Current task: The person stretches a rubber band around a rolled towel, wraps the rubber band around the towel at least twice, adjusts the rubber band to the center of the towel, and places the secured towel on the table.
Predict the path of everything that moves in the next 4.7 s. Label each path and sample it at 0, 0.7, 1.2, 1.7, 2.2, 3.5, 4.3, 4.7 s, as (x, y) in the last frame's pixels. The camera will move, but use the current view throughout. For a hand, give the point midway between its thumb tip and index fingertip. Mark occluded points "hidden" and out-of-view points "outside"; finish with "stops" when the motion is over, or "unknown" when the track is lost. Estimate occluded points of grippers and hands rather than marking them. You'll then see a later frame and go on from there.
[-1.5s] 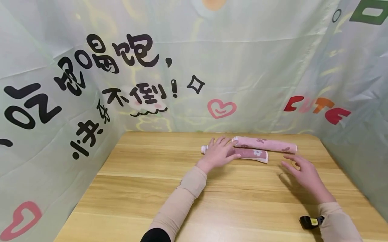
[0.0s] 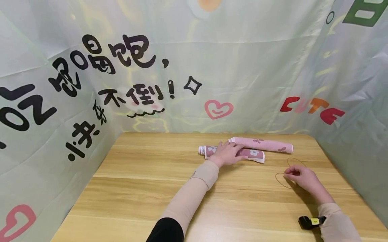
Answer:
mauve rolled towel with white flowers: (232, 153) (231, 153) (232, 155) (231, 155) (228, 154) (221, 154) (218, 154) (218, 155)
thin brown rubber band: (285, 180) (284, 181) (283, 182) (284, 182) (285, 182) (281, 166) (277, 160) (274, 159)
left hand: (250, 152) (250, 155) (248, 156) (246, 156) (244, 152) (236, 151) (232, 151) (231, 153)
right hand: (290, 176) (290, 178) (290, 180) (291, 180) (290, 177) (293, 162) (286, 156) (280, 158)

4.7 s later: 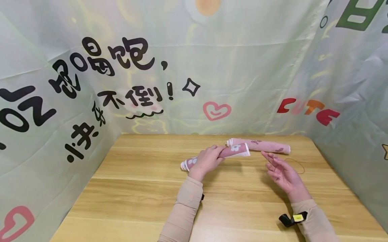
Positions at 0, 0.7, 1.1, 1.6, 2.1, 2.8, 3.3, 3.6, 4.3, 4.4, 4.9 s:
thin brown rubber band: (271, 159) (268, 158) (264, 156) (259, 148) (252, 147) (244, 149) (239, 150) (237, 151) (235, 154) (234, 154) (229, 155)
left hand: (230, 153) (230, 154) (232, 153) (231, 152) (231, 152) (234, 154) (235, 154) (236, 154) (240, 151) (239, 151) (234, 149)
right hand: (277, 158) (275, 156) (276, 150) (266, 145) (255, 145) (247, 149) (244, 150) (243, 151) (240, 152) (239, 152) (232, 155)

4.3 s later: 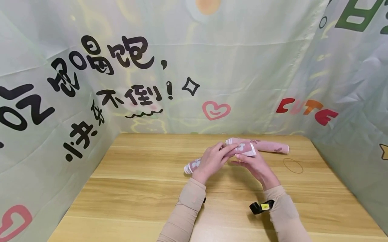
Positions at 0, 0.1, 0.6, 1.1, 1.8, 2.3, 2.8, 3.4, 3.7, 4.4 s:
mauve rolled towel with white flowers: (219, 157) (218, 157) (215, 156) (208, 153) (208, 148) (209, 149) (209, 149) (208, 152) stops
thin brown rubber band: (235, 153) (233, 153) (228, 154) (223, 152) (226, 153) (231, 145) (227, 147) (231, 149) (229, 151) (226, 153)
left hand: (239, 151) (238, 150) (234, 149) (226, 144) (221, 138) (222, 138) (222, 138) (226, 147) (226, 150) (225, 150)
right hand: (239, 151) (238, 151) (232, 155) (226, 160) (245, 151) (254, 144) (240, 143) (235, 146) (232, 149) (230, 154)

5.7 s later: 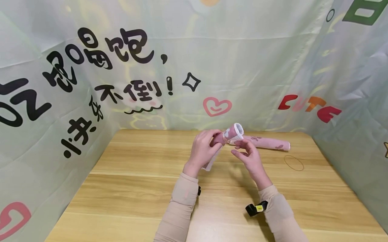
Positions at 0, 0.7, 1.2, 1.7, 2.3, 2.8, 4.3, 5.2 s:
mauve rolled towel with white flowers: (216, 145) (206, 146) (199, 148) (206, 149) (211, 153) (213, 155) (220, 157) (222, 155)
thin brown rubber band: (224, 137) (203, 135) (190, 138) (194, 140) (195, 146) (195, 149) (202, 154) (204, 154)
left hand: (225, 138) (205, 135) (193, 141) (193, 144) (192, 141) (193, 147) (201, 152) (206, 155)
right hand: (238, 147) (222, 148) (205, 150) (210, 153) (213, 156) (215, 157) (206, 158) (209, 156)

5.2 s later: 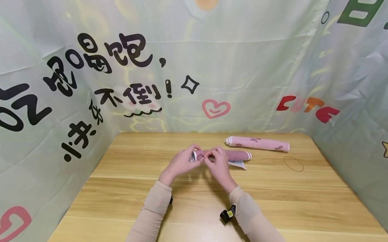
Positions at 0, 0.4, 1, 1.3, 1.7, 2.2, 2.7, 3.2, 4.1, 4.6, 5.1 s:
thin brown rubber band: (204, 156) (205, 157) (211, 156) (209, 157) (209, 156) (211, 157) (209, 157) (207, 157) (205, 156) (207, 157) (212, 156)
right hand: (208, 158) (209, 159) (217, 159) (216, 160) (213, 156) (213, 158) (215, 159) (215, 158) (209, 157) (210, 158) (219, 157)

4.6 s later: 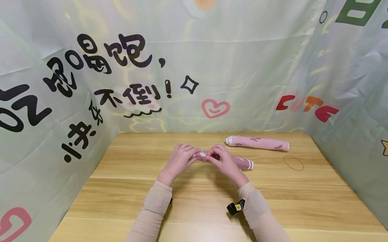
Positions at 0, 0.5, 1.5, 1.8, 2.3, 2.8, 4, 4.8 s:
thin brown rubber band: (207, 157) (212, 156) (216, 155) (215, 154) (216, 154) (214, 156) (209, 158) (218, 157)
right hand: (210, 158) (219, 156) (220, 154) (219, 152) (219, 155) (219, 157) (212, 160) (224, 157)

